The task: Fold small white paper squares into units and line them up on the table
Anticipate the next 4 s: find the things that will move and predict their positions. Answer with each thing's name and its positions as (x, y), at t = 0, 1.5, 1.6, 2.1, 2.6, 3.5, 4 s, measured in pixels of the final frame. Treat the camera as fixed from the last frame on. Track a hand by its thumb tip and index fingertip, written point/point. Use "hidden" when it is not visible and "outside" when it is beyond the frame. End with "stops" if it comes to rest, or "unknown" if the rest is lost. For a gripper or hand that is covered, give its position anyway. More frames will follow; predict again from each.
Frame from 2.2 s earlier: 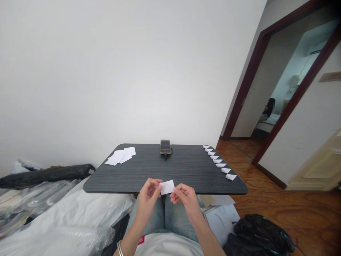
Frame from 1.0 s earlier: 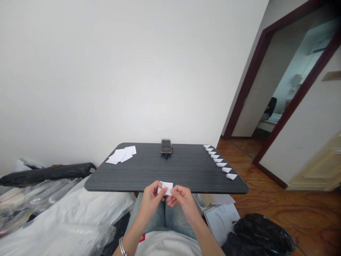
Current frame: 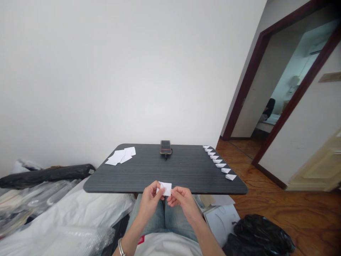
small folded white paper: (166, 188) (166, 184) (166, 184) (169, 189) (170, 188) (172, 191) (174, 190)
left hand: (167, 188)/(162, 194) (168, 187)/(165, 195) (168, 189)/(165, 197) (170, 194)/(166, 200) (171, 192)/(168, 200) (174, 194)/(169, 203) (177, 196)/(172, 204)
right hand: (169, 190)/(169, 197) (169, 190)/(172, 198) (170, 189)/(173, 197) (171, 190)/(174, 198) (172, 189)/(174, 198) (172, 189)/(174, 198) (174, 188)/(178, 198)

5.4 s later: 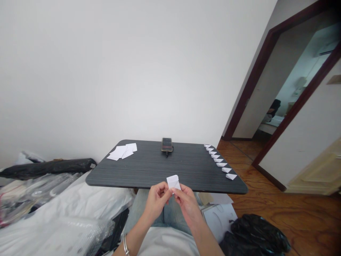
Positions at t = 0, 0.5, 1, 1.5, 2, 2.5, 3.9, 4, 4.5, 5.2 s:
small folded white paper: (174, 183) (176, 186) (173, 186) (178, 183) (174, 185) (170, 186) (169, 189) stops
left hand: (175, 189)/(170, 197) (177, 192)/(173, 199) (177, 190)/(176, 194) (177, 191)/(176, 196) (167, 181)/(170, 184) (168, 184)/(166, 179) (168, 185)/(167, 190) (168, 185)/(167, 190) (169, 185)/(168, 184) (168, 183)/(168, 188)
right hand: (172, 188)/(172, 191) (177, 183)/(180, 190) (175, 184)/(178, 193) (181, 180)/(183, 188) (176, 186)/(176, 187) (174, 186)/(173, 184) (173, 187)/(171, 187) (171, 188)/(171, 188) (171, 189)/(172, 191) (170, 189)/(170, 193)

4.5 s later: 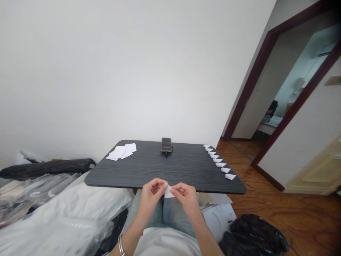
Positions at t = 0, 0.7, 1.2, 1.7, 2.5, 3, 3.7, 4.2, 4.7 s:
small folded white paper: (168, 191) (168, 191) (169, 188) (171, 193) (171, 192) (171, 192) (173, 195) (176, 194) (177, 194)
left hand: (168, 185)/(167, 184) (167, 184)/(167, 188) (168, 184)/(168, 189) (170, 187)/(169, 193) (171, 189)/(171, 192) (171, 189)/(172, 192) (173, 191)/(172, 197) (174, 193)/(172, 198) (177, 196)/(173, 200)
right hand: (170, 189)/(171, 191) (169, 189)/(169, 193) (171, 188)/(171, 191) (171, 187)/(172, 193) (173, 186)/(173, 193) (172, 186)/(173, 194) (174, 184)/(175, 191) (177, 183)/(178, 190) (178, 183)/(180, 191)

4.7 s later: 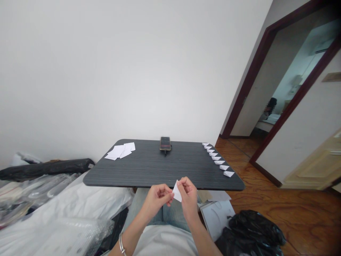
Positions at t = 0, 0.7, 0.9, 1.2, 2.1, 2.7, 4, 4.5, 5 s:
small folded white paper: (177, 192) (174, 191) (171, 187) (169, 185) (169, 184) (167, 186) (166, 185) (168, 187) (165, 190)
left hand: (177, 193)/(173, 197) (173, 188)/(171, 193) (170, 185)/(168, 190) (168, 183)/(167, 187) (165, 179)/(167, 188) (166, 181)/(165, 189) (163, 181)/(163, 188) (164, 180)/(168, 181) (166, 182)/(164, 186)
right hand: (177, 181)/(180, 189) (175, 182)/(177, 188) (174, 183)/(177, 190) (173, 184)/(175, 191) (172, 183)/(174, 191) (173, 184)/(173, 188) (170, 185)/(171, 187) (171, 186)/(173, 192) (168, 188)/(170, 193)

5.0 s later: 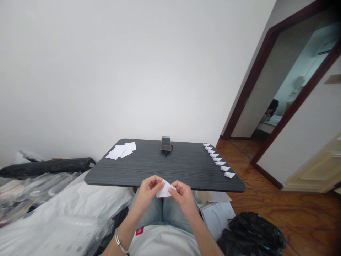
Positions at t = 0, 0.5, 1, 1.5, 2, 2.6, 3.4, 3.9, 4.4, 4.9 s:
small folded white paper: (165, 190) (167, 193) (167, 192) (167, 186) (168, 189) (168, 186) (165, 187) (165, 187) (167, 190) (171, 183)
left hand: (166, 182)/(164, 186) (168, 183)/(167, 188) (166, 181)/(164, 190) (165, 182)/(163, 190) (167, 185)/(165, 193) (165, 183)/(165, 189) (166, 181)/(163, 189) (167, 183)/(164, 190) (170, 186)/(167, 192) (169, 191)/(169, 186)
right hand: (168, 188)/(170, 194) (167, 192)/(171, 198) (166, 190)/(170, 198) (171, 184)/(171, 190) (170, 185)/(172, 191) (174, 183)/(174, 188) (171, 194)/(170, 188) (171, 191)/(169, 191) (170, 195)/(169, 194) (176, 185)/(175, 188)

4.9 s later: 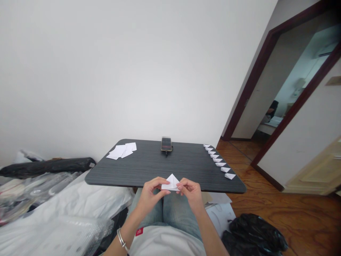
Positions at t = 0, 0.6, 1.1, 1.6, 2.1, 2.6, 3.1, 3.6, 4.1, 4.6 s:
left hand: (170, 191)/(170, 186) (170, 190)/(172, 188) (171, 189)/(171, 193) (168, 185)/(167, 192) (169, 186)/(169, 191) (168, 185)/(168, 190) (167, 183)/(165, 189) (166, 181)/(160, 186) (169, 184)/(165, 180) (168, 184)/(164, 177)
right hand: (177, 186)/(176, 188) (174, 189)/(173, 190) (173, 189)/(173, 193) (174, 186)/(173, 192) (171, 187)/(171, 191) (170, 189)/(170, 190) (173, 184)/(174, 188) (174, 183)/(174, 189) (172, 184)/(174, 188) (174, 182)/(173, 183)

